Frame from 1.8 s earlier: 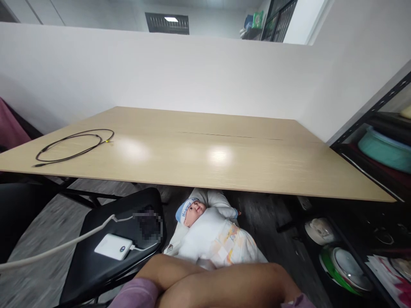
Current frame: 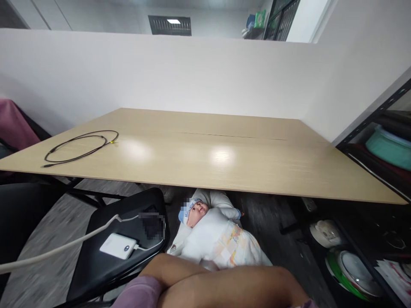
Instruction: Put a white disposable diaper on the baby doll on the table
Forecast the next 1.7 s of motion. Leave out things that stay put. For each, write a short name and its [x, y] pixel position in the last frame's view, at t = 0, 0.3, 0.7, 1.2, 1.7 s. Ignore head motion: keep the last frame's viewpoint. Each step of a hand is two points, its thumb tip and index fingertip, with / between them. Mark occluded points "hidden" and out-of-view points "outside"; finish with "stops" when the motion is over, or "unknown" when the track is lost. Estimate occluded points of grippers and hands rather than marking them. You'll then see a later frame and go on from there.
white disposable diaper: [239, 248] [239, 248] [239, 248] [239, 257] [239, 253]

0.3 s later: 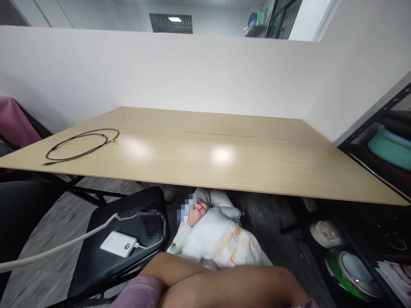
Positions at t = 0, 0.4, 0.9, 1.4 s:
white disposable diaper: [240, 248] [240, 248] [240, 257] [239, 252]

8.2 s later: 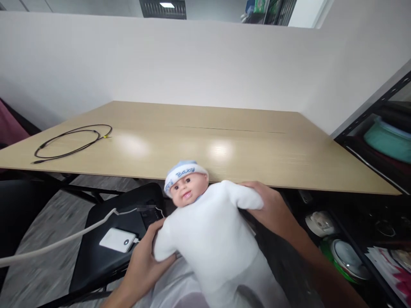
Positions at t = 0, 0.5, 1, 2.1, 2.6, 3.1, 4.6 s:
baby doll in white outfit: [215, 240] [223, 164] [220, 147] [217, 123] stops
white disposable diaper: hidden hidden hidden hidden hidden [228, 224] [235, 230]
left hand: [171, 248]/[167, 223] [196, 159]/[199, 149] [197, 145]/[192, 140] [201, 125]/[194, 120] [189, 126]/[186, 123] [184, 127]/[182, 126] [227, 232]/[216, 236]
right hand: [244, 200]/[239, 189] [246, 157]/[252, 156] [239, 144]/[246, 141] [233, 126]/[238, 121] [243, 129]/[245, 128] [248, 132]/[252, 126] [249, 238]/[250, 236]

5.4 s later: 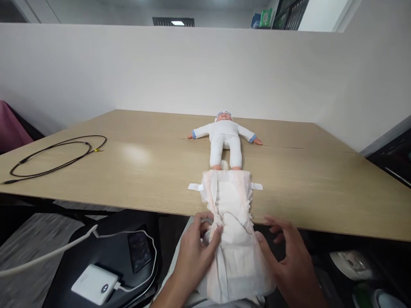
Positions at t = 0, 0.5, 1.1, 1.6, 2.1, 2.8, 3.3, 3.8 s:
baby doll in white outfit: [225, 137] [225, 137] [224, 135] [223, 128] [218, 126] [224, 122] [221, 126] [222, 129]
white disposable diaper: [231, 231] [224, 227] [219, 219] [227, 200] [219, 171] [215, 163] [215, 155] [220, 149]
left hand: [220, 226]/[213, 220] [208, 210]/[211, 200] [224, 173]/[238, 171] [231, 149]/[242, 142] [227, 128]/[234, 118] [224, 110]/[231, 106] [225, 120]/[231, 110] [227, 148]/[235, 139]
right hand: [258, 233]/[263, 221] [215, 204]/[213, 185] [214, 211]/[211, 189] [213, 182]/[211, 168] [211, 154]/[210, 147] [210, 149]/[210, 144] [225, 149]/[221, 143] [232, 151]/[232, 136]

